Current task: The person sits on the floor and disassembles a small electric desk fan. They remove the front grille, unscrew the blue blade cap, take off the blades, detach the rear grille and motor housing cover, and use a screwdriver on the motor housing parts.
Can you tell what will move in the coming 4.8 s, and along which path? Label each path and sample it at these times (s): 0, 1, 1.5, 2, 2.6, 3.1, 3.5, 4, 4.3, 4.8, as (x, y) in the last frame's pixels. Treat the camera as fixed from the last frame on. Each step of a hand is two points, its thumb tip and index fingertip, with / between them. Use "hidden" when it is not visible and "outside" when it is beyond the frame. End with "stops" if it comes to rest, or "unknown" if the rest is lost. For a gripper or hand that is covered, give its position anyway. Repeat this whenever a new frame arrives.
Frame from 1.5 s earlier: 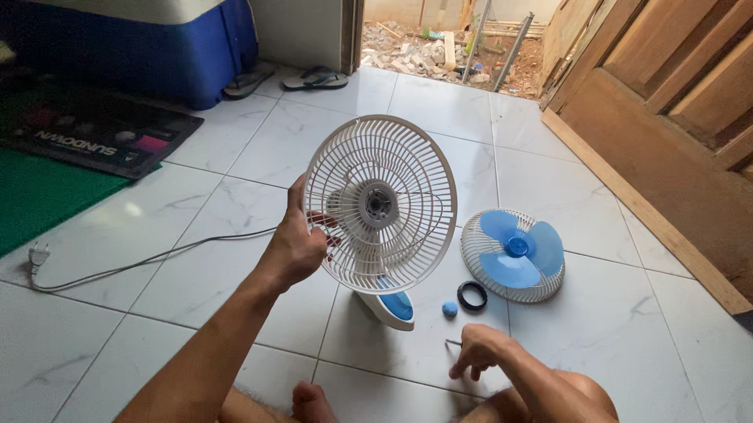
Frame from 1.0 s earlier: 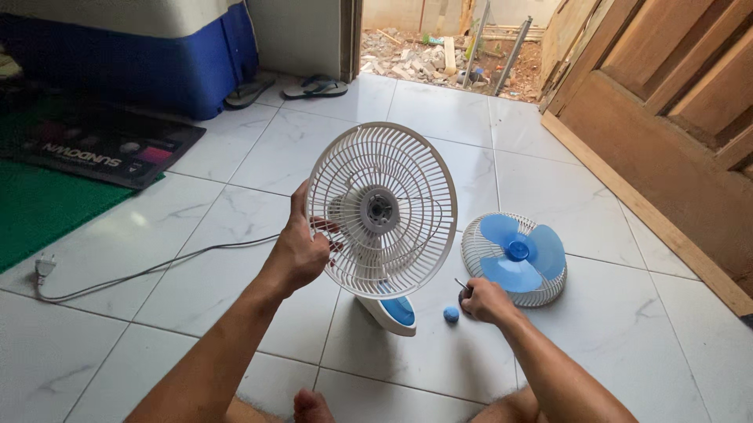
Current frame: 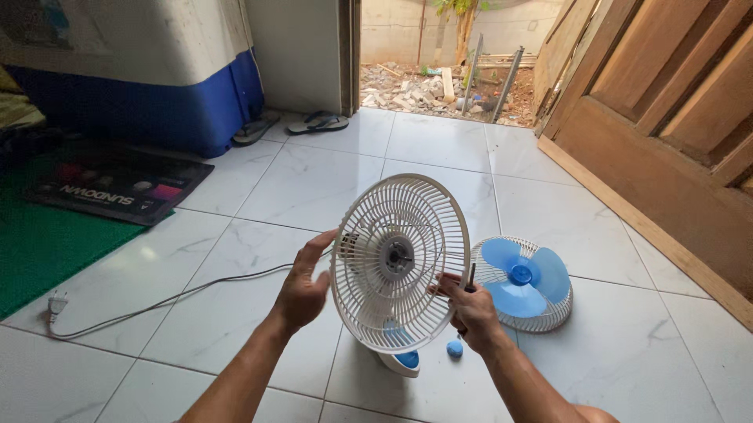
white rear fan grille: (399, 262) (397, 257) (492, 220) (520, 239) (528, 257) (524, 253) (500, 251) (480, 257) (506, 223) (524, 222)
white fan motor body with neck: (387, 307) (382, 307) (373, 289) (375, 294) (375, 294) (376, 293) (375, 295) (373, 295) stops
black-handled screwdriver: (471, 286) (481, 271) (552, 275) (571, 295) (559, 320) (585, 314) (564, 291) (540, 263) (589, 249) (584, 292)
left hand: (340, 276)/(342, 229) (370, 250)/(377, 236) (366, 287)/(354, 227) (366, 295)/(359, 232) (372, 296)/(369, 230) (370, 292)/(364, 227) (370, 293)/(366, 228) (368, 293)/(363, 229) (364, 293)/(353, 228) (365, 293)/(348, 228)
right hand: (443, 275)/(436, 276) (450, 261)/(444, 261) (522, 267)/(516, 267) (557, 281)/(557, 290) (558, 288)/(554, 307) (583, 283)/(578, 297) (537, 275)/(546, 284) (526, 265)/(528, 282) (577, 238)/(574, 248) (604, 251)/(567, 249)

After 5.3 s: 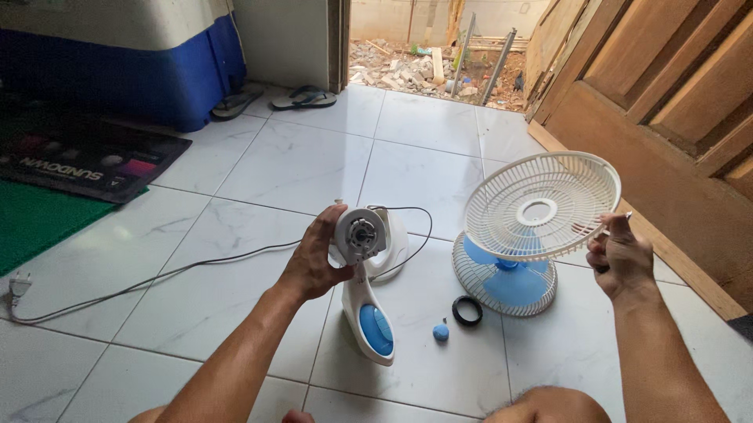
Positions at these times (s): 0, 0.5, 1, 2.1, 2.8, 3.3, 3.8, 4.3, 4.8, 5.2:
white rear fan grille: (541, 206) (520, 226) (510, 244) (506, 239) stops
white fan motor body with neck: (360, 278) (365, 276) (372, 271) (377, 275) (375, 280) (377, 283) stops
black-handled screwdriver: (609, 229) (550, 252) (500, 271) (416, 258) (400, 249) (407, 258) (409, 262) (414, 263) (412, 264) (423, 266)
left hand: (354, 274)/(347, 208) (365, 272)/(361, 206) (372, 274)/(376, 202) (383, 280)/(374, 212) (387, 286)/(369, 216) (392, 290)/(375, 220) (392, 290)/(372, 220) (393, 289)/(375, 224) (392, 294)/(382, 224) (394, 295)/(387, 226)
right hand: (603, 211)/(602, 221) (515, 274)/(535, 236) (493, 284)/(503, 261) (419, 261)/(423, 259) (399, 247)/(408, 252) (412, 252)/(415, 268) (416, 252)/(415, 269) (422, 251)/(421, 270) (419, 272)/(420, 267) (420, 273)/(436, 261)

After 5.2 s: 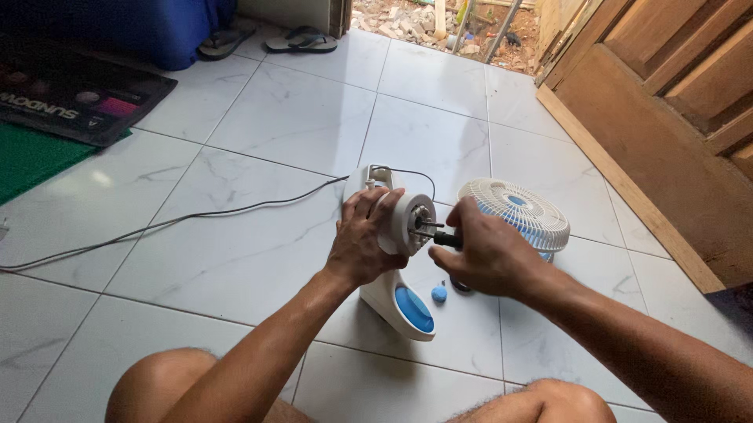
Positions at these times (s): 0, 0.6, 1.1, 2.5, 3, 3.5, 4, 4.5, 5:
white fan motor body with neck: (388, 257) (390, 256) (390, 256) (388, 256) (392, 255) (392, 234) (376, 234) (380, 237) (386, 241)
black-handled screwdriver: (439, 237) (438, 235) (441, 239) (441, 237) (433, 232) (429, 265) (394, 267) (395, 270) (397, 276)
left hand: (402, 265)/(402, 193) (405, 265)/(402, 191) (404, 266)/(402, 192) (406, 266)/(400, 192) (410, 266)/(402, 190) (413, 242)/(372, 181) (389, 220)/(342, 181) (394, 227)/(351, 187) (400, 237)/(363, 195)
right hand: (436, 245)/(453, 233) (452, 247)/(448, 232) (448, 225)/(442, 246) (431, 242)/(452, 229) (452, 239)/(435, 224) (436, 274)/(430, 287) (402, 263)/(388, 278) (403, 267)/(388, 274) (404, 272)/(392, 295)

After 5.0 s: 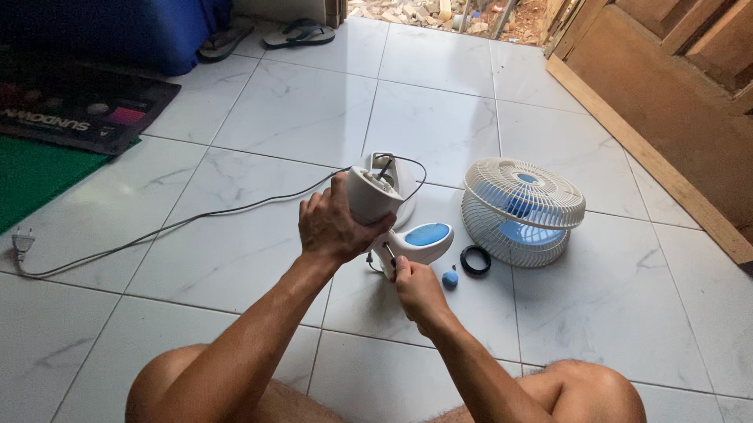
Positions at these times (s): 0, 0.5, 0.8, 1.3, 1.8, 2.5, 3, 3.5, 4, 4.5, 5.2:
white fan motor body with neck: (379, 227) (381, 229) (385, 231) (392, 223) (388, 224) (389, 227) (390, 230) (403, 222) (396, 228) (393, 231) (368, 235)
black-handled screwdriver: (394, 262) (393, 271) (394, 268) (406, 262) (397, 257) (407, 260) (409, 270) (404, 254) (406, 270) (408, 275) (399, 271)
left hand: (393, 222)/(352, 181) (402, 234)/(357, 187) (409, 237)/(365, 187) (415, 225)/(369, 176) (410, 227)/(362, 179) (413, 235)/(368, 187) (411, 240)/(369, 190) (420, 235)/(394, 172) (415, 237)/(380, 177) (413, 242)/(373, 187) (388, 244)/(343, 195)
right hand: (401, 258)/(390, 282) (397, 259)/(388, 275) (392, 260)/(387, 286) (415, 249)/(405, 265) (395, 269)/(403, 265) (402, 260)/(403, 270) (414, 258)/(398, 269) (405, 262)/(416, 267) (406, 264)/(394, 277) (407, 267)/(392, 277) (393, 270)/(394, 278)

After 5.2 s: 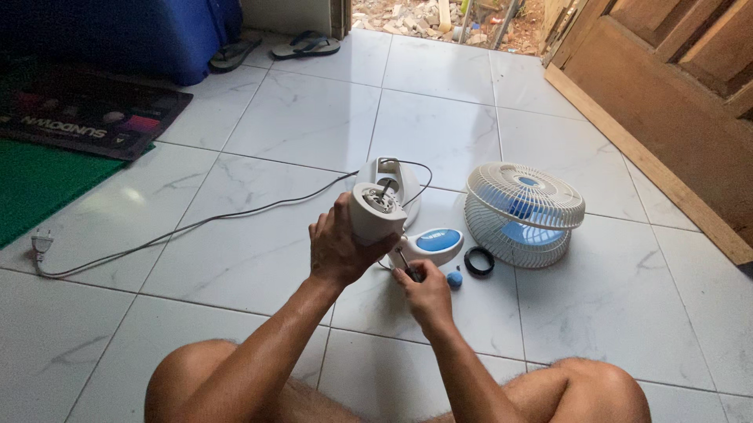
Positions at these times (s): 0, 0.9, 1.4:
left hand: (400, 242)/(358, 196) (394, 245)/(371, 180) (396, 242)/(372, 179)
right hand: (404, 269)/(405, 277) (411, 259)/(412, 273) (412, 264)/(428, 271)

